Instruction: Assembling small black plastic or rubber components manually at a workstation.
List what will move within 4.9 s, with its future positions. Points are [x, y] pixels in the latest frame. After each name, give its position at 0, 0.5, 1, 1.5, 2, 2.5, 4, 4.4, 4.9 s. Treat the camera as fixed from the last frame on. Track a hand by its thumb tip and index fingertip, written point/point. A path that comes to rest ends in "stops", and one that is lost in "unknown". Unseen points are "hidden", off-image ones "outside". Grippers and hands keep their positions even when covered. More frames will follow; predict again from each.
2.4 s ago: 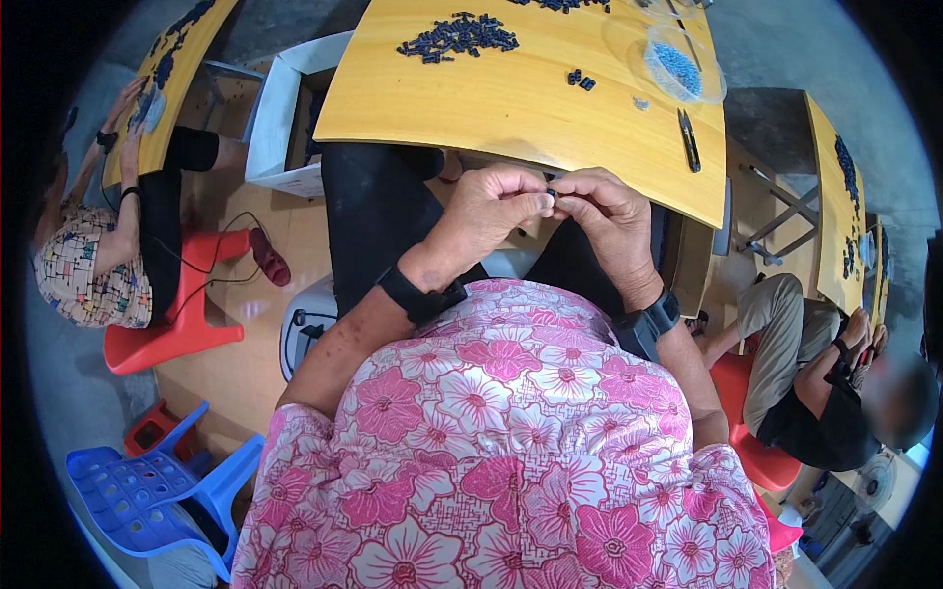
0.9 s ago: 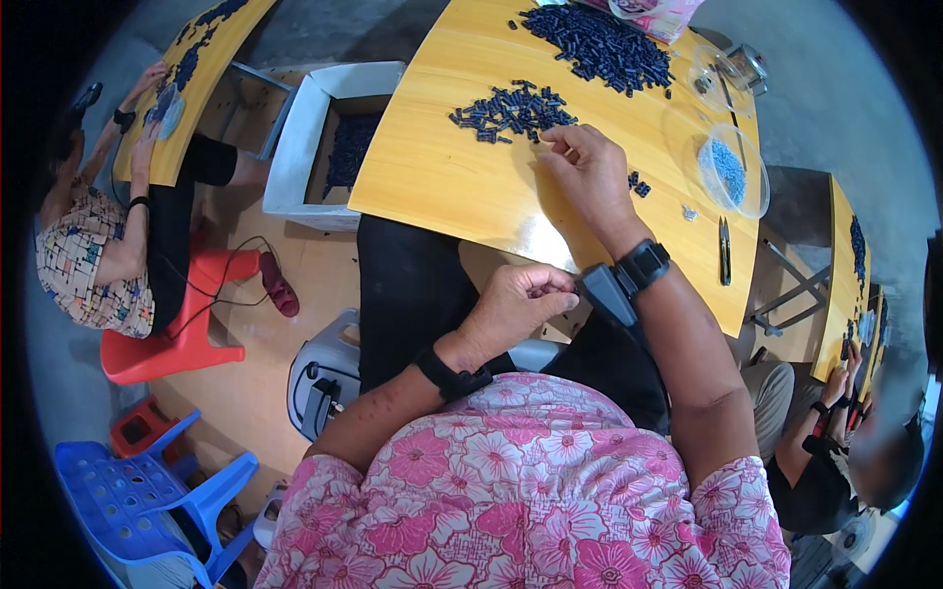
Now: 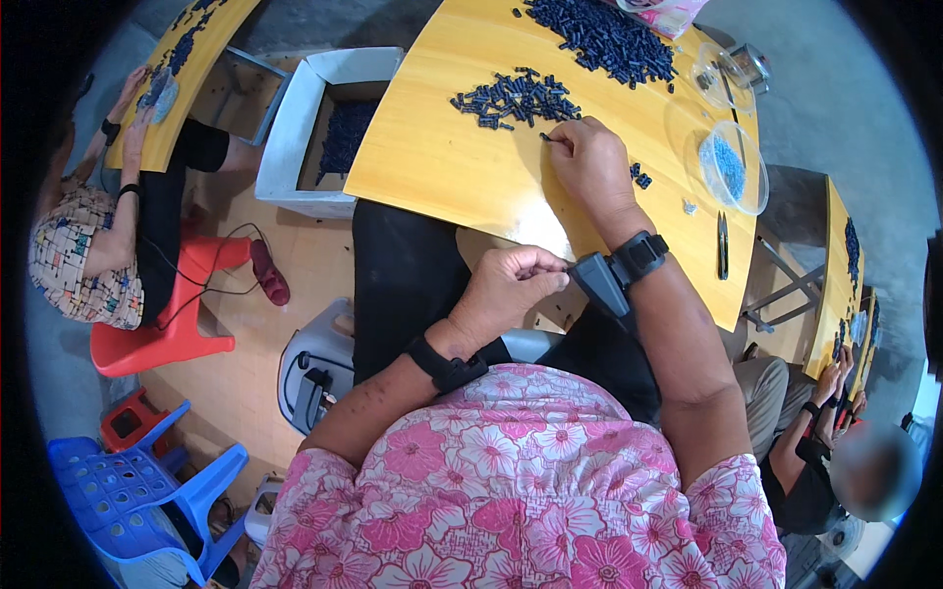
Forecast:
small black cap: hidden [549, 212] [564, 235] [578, 260] [587, 272] [589, 276] [587, 290] stops
small black tube component: [547, 137] [553, 199] [572, 234] [586, 260] [600, 269] [598, 271] [594, 284] stops
left hand: [559, 281]/[563, 278] [543, 225]/[547, 211] [559, 246]/[564, 238] [572, 271]/[578, 260] [578, 283]/[584, 275] [581, 288]/[587, 278] [581, 291]/[589, 289] stops
right hand: [563, 139]/[561, 144] [568, 206]/[567, 196] [577, 247]/[573, 235] [587, 265]/[583, 252] [607, 267]/[600, 261] [604, 269]/[599, 260] [597, 284]/[592, 269] stops

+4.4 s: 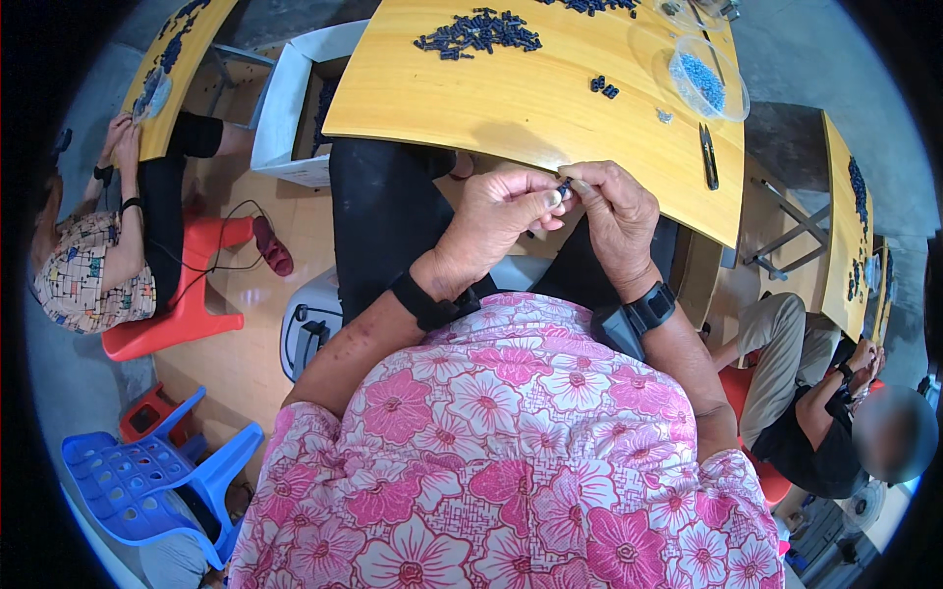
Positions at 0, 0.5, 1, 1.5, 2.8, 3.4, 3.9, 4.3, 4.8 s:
small black cap: [563, 194] [562, 196] [565, 194] [562, 195] [551, 172] [549, 144] hidden hidden hidden
small black tube component: [566, 186] [565, 189] [569, 187] [564, 187] [554, 169] [552, 142] hidden hidden hidden
left hand: [554, 194]/[564, 193] [555, 196]/[562, 198] [557, 201]/[566, 195] [557, 205]/[563, 200] [546, 180]/[547, 173] [539, 146]/[539, 140] [544, 153]/[540, 146] [537, 154]/[538, 139] [538, 148]/[533, 136]
right hand: [573, 188]/[564, 171] [577, 189]/[566, 175] [584, 188]/[568, 172] [576, 194]/[564, 177] [566, 183]/[554, 156] [570, 117]/[564, 89] [524, 71]/[513, 53] [505, 87]/[494, 74] [493, 98]/[490, 85]

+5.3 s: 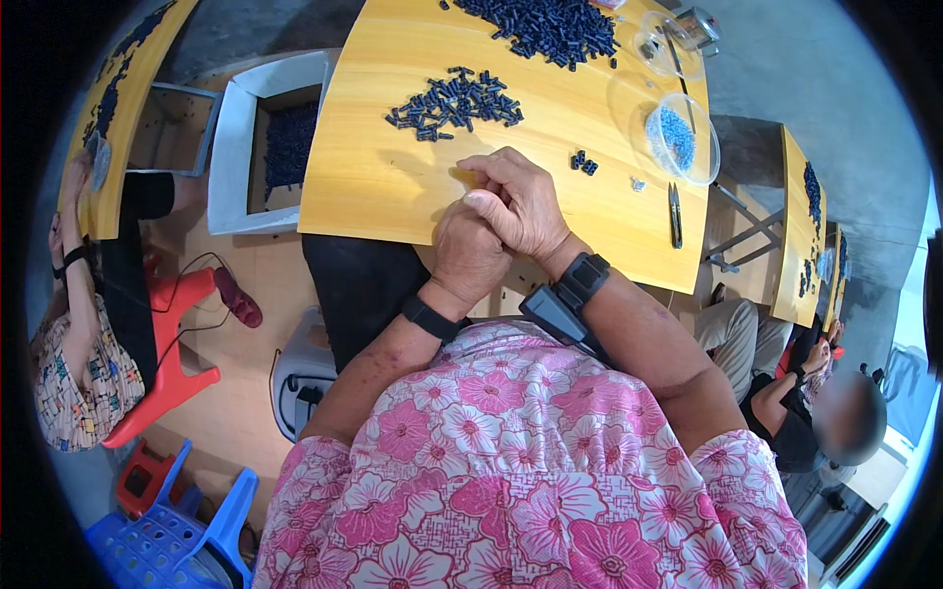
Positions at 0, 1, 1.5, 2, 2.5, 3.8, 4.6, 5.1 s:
small black cap: hidden hidden [527, 225] [527, 231] [553, 249] hidden hidden hidden
small black tube component: hidden hidden [530, 223] [529, 228] [554, 239] hidden hidden hidden
small black cap: [589, 168] [589, 168] [589, 168] [589, 168] [589, 168] [589, 168] [593, 179] [566, 245]
left hand: [514, 228]/[513, 209] [519, 224]/[511, 204] [518, 234]/[514, 227] [526, 241]/[527, 239] [544, 248]/[543, 252] [483, 212]/[491, 209] [488, 218]/[495, 213] [532, 251]/[546, 223]
right hand: [466, 195]/[467, 167] [460, 214]/[465, 178] [543, 186]/[525, 171] [537, 253]/[525, 225] [550, 259]/[550, 231] [648, 222]/[649, 207] [585, 181]/[593, 168] [568, 232]/[549, 224]

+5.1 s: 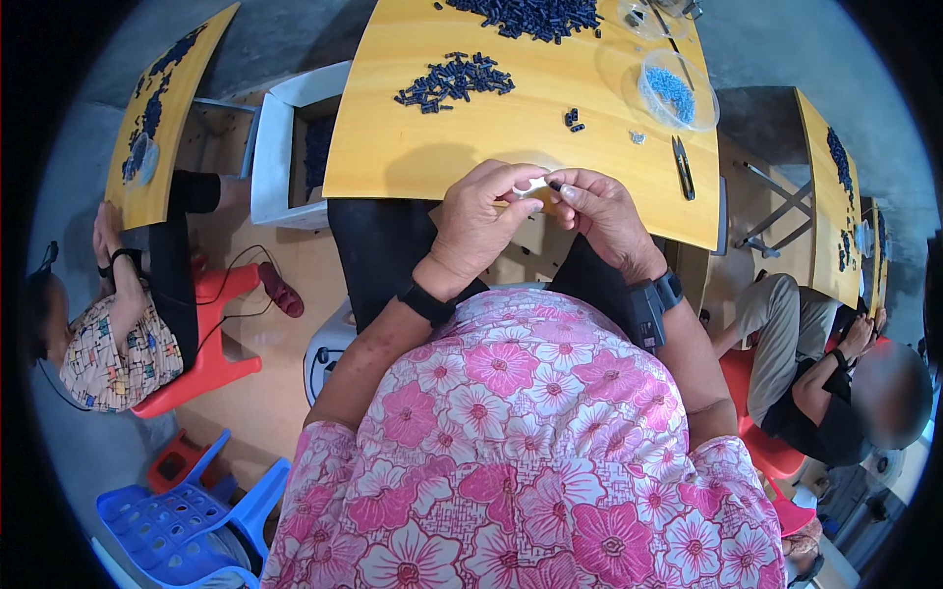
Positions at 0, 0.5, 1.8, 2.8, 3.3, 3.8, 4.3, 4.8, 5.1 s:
small black cap: [556, 186] [539, 199] [543, 178] [527, 173] stops
left hand: [533, 204]/[542, 175] [529, 203]/[531, 194] [537, 189]/[539, 186] [518, 184]/[518, 180] [519, 183]/[517, 179] [522, 183]/[518, 178] stops
right hand: [567, 184]/[551, 181] [554, 194]/[542, 206] [566, 195]/[562, 178] [640, 159]/[639, 152] [642, 153]/[642, 148] [632, 167]/[635, 164] [627, 163]/[630, 160] [597, 161]/[586, 153] [569, 164]/[557, 159]

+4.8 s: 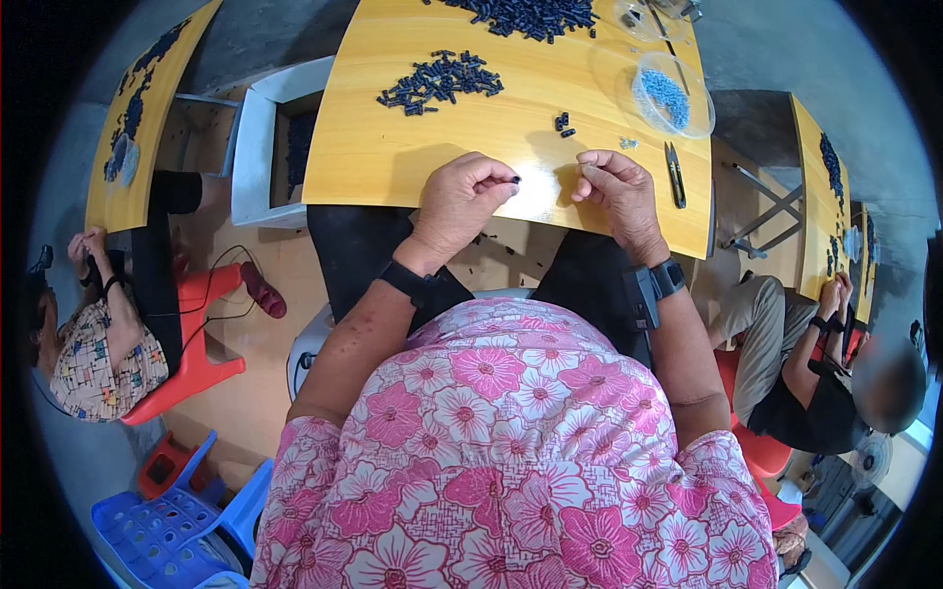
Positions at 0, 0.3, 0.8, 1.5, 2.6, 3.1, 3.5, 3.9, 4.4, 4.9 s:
small black cap: [516, 180] [519, 181] [524, 184] [519, 183] [515, 172] [513, 171] [500, 159] [491, 153] stops
small black tube component: hidden hidden hidden hidden hidden hidden hidden [461, 101] [474, 107] [479, 122]
left hand: [514, 189]/[510, 181] [513, 191]/[512, 184] [514, 194]/[509, 186] [514, 191]/[508, 187] [507, 174]/[510, 176] [504, 173]/[509, 174] [499, 169]/[502, 171] [493, 160]/[494, 158] stops
right hand: [587, 166]/[576, 158] [558, 169]/[546, 164] [533, 178]/[521, 176] [534, 195]/[523, 179] [514, 185]/[514, 161] [517, 183]/[512, 162] [510, 172]/[502, 153] [471, 106]/[472, 98] [484, 106]/[485, 103] [489, 121]/[482, 114]

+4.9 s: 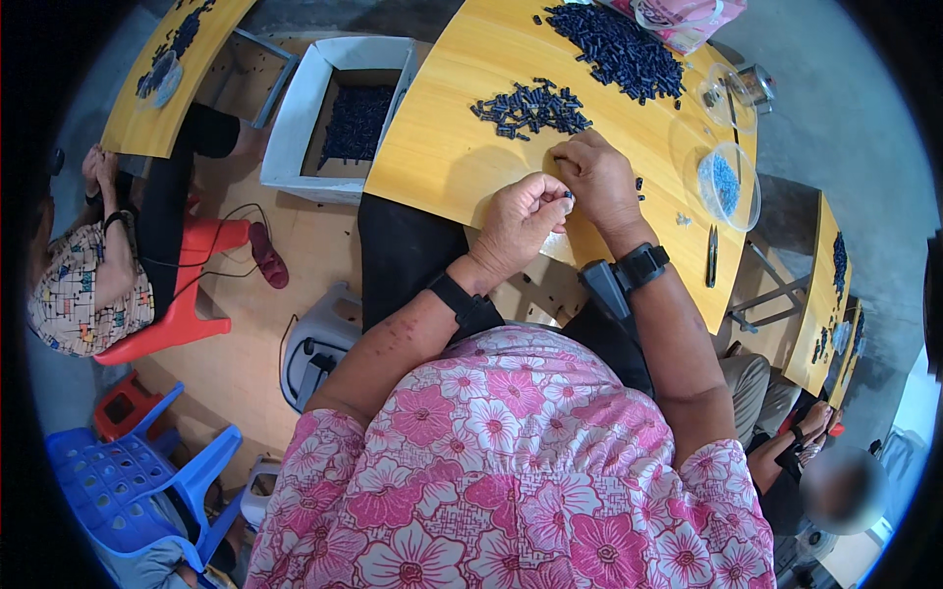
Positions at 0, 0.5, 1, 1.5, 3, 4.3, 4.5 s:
small black cap: [567, 194] [566, 196] [571, 209] stops
small black tube component: [557, 159] [580, 166] [588, 196] [581, 201] [578, 205] stops
right hand: [567, 161]/[561, 153] [577, 186]/[575, 168] [593, 199]/[579, 188] [587, 201]/[575, 191] [584, 206]/[575, 197] [581, 216]/[575, 198] [581, 218]/[574, 198]

